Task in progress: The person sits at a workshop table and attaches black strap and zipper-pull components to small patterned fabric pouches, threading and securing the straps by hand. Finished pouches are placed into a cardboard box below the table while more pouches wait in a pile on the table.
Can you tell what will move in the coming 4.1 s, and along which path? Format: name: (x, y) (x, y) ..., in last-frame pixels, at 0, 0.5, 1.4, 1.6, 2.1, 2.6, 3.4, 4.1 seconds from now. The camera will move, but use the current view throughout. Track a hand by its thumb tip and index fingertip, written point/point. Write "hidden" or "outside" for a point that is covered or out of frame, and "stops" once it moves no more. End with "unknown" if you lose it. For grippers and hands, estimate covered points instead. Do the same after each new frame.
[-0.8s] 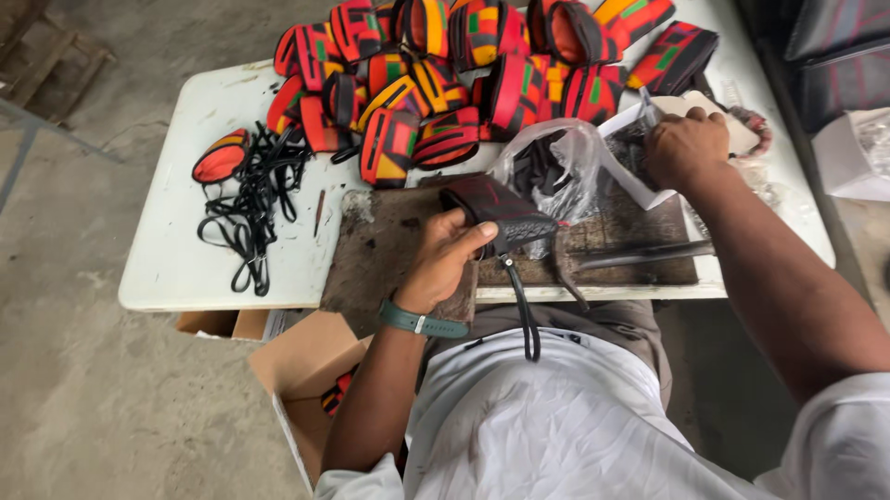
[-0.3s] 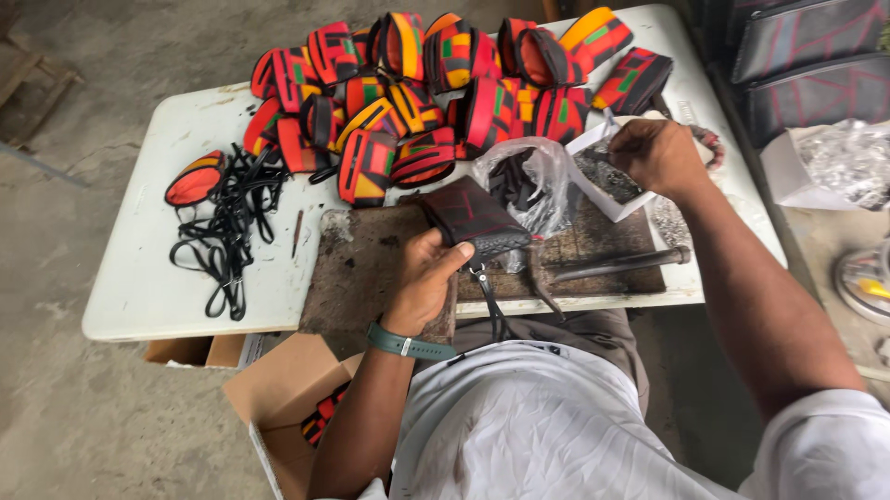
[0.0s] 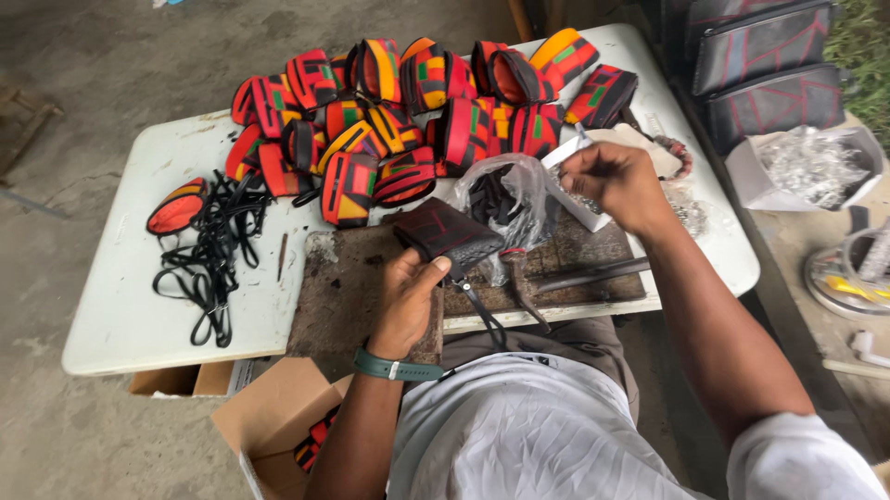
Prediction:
black pouch with red stitching and wrist strap: (446, 236) (441, 231) (422, 259) (424, 266) (445, 269) (444, 250) (488, 302) (377, 269)
left hand: (447, 262)/(453, 250) (468, 271)/(473, 254) (490, 299)/(484, 293) (494, 303)/(494, 299) (454, 302)/(454, 260) (446, 260)/(447, 248) (461, 269)/(462, 268) (327, 242)/(331, 241)
right hand: (565, 181)/(568, 175) (482, 281)/(480, 260) (501, 289)/(493, 233) (504, 293)/(492, 238) (472, 280)/(468, 251) (455, 232)/(468, 227) (456, 243)/(467, 252) (551, 162)/(542, 150)

